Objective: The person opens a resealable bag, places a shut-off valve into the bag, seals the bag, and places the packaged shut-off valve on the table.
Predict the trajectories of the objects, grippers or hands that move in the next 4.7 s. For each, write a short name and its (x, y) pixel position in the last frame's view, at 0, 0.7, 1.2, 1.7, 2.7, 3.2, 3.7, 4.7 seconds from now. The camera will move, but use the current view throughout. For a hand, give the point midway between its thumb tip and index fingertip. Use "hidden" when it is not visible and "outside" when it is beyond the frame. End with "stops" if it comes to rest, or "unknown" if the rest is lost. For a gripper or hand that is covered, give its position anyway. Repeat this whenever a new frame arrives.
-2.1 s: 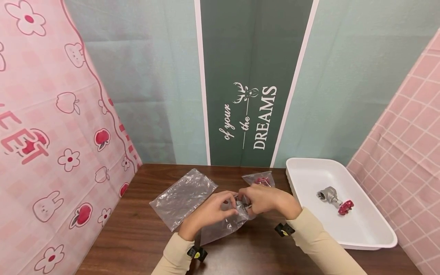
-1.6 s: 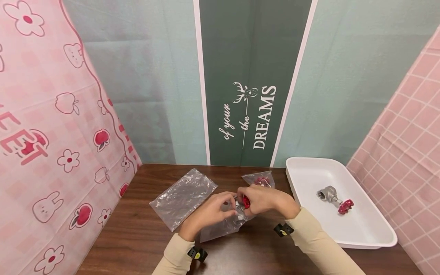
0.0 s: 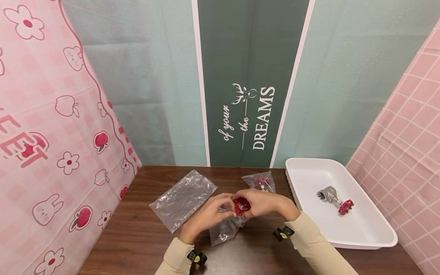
left hand: (238, 216) (236, 215) (236, 215) (236, 213) (231, 198) (231, 201) (229, 206) (227, 202)
right hand: (243, 210) (242, 210) (241, 213) (243, 214) (239, 215) (243, 213) (247, 205) (254, 203)

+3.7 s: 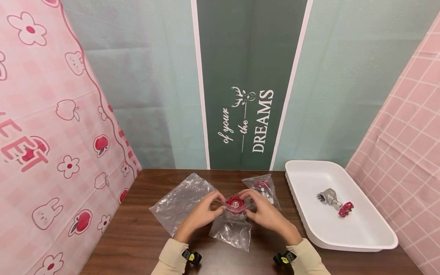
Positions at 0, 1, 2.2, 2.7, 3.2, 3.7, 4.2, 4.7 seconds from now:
metal shut-off valve with red handwheel: (235, 209) (234, 209) (235, 217) (234, 220) (233, 212) (236, 215) stops
clear resealable plastic bag: (232, 224) (234, 221) (235, 218) (235, 214) (234, 207) (237, 209) stops
left hand: (229, 209) (227, 204) (225, 199) (224, 195) (224, 195) (227, 197) stops
right hand: (247, 207) (254, 205) (255, 198) (256, 194) (257, 193) (259, 193) stops

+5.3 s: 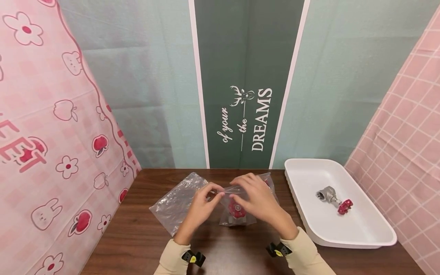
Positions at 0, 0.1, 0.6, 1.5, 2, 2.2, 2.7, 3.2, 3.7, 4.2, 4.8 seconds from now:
left hand: (229, 194) (229, 194) (228, 194) (227, 194) (228, 195) (228, 195) (233, 195) (237, 196) (237, 197) (236, 196) (241, 196)
right hand: (235, 192) (232, 194) (232, 194) (231, 194) (230, 194) (233, 194) (241, 194) (241, 196) (239, 196) (244, 195) (247, 197)

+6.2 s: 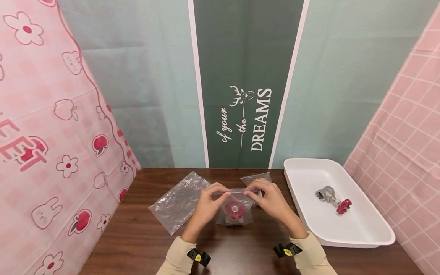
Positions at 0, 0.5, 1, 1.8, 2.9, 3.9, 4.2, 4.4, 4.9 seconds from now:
metal shut-off valve with red handwheel: (234, 212) (233, 212) (232, 212) (229, 211) (229, 211) (228, 209) stops
clear resealable plastic bag: (234, 207) (233, 207) (232, 207) (229, 206) (229, 204) (228, 201) (227, 201) (228, 200) (228, 197)
left hand: (236, 195) (235, 195) (233, 195) (230, 194) (226, 189) (229, 207) (229, 207) (230, 207) (227, 202)
right hand: (250, 196) (249, 195) (248, 196) (250, 195) (237, 210) (237, 208) (237, 209) (237, 208) (236, 204)

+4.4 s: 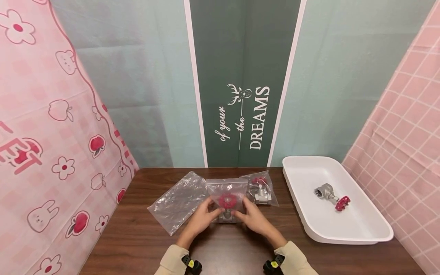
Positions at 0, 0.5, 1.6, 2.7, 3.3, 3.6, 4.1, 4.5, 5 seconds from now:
metal shut-off valve with red handwheel: (227, 207) (227, 206) (225, 195) (224, 191) stops
clear resealable plastic bag: (227, 199) (227, 196) (226, 188) stops
left hand: (229, 206) (226, 201) (222, 192) (221, 190) (220, 192) (220, 193) (215, 196) (206, 196) (185, 193)
right hand: (236, 207) (235, 203) (236, 193) (235, 189) (238, 189) (239, 190) (243, 193) (234, 201) (219, 209)

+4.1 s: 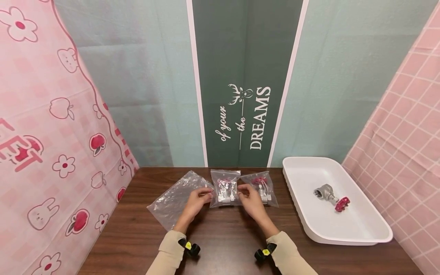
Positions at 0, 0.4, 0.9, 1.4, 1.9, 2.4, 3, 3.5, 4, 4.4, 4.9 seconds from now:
clear resealable plastic bag: (181, 201) (181, 201) (181, 201) (181, 201) (184, 202) (183, 205) (180, 205) (184, 208) (188, 208) (191, 209) (206, 206)
left hand: (215, 195) (206, 195) (186, 192) (171, 192) (167, 194) (170, 199) (169, 199) (173, 197) (177, 195) (180, 197) (193, 197)
right hand: (243, 193) (234, 200) (219, 209) (207, 210) (206, 208) (206, 207) (206, 206) (206, 203) (208, 203) (212, 201) (226, 197)

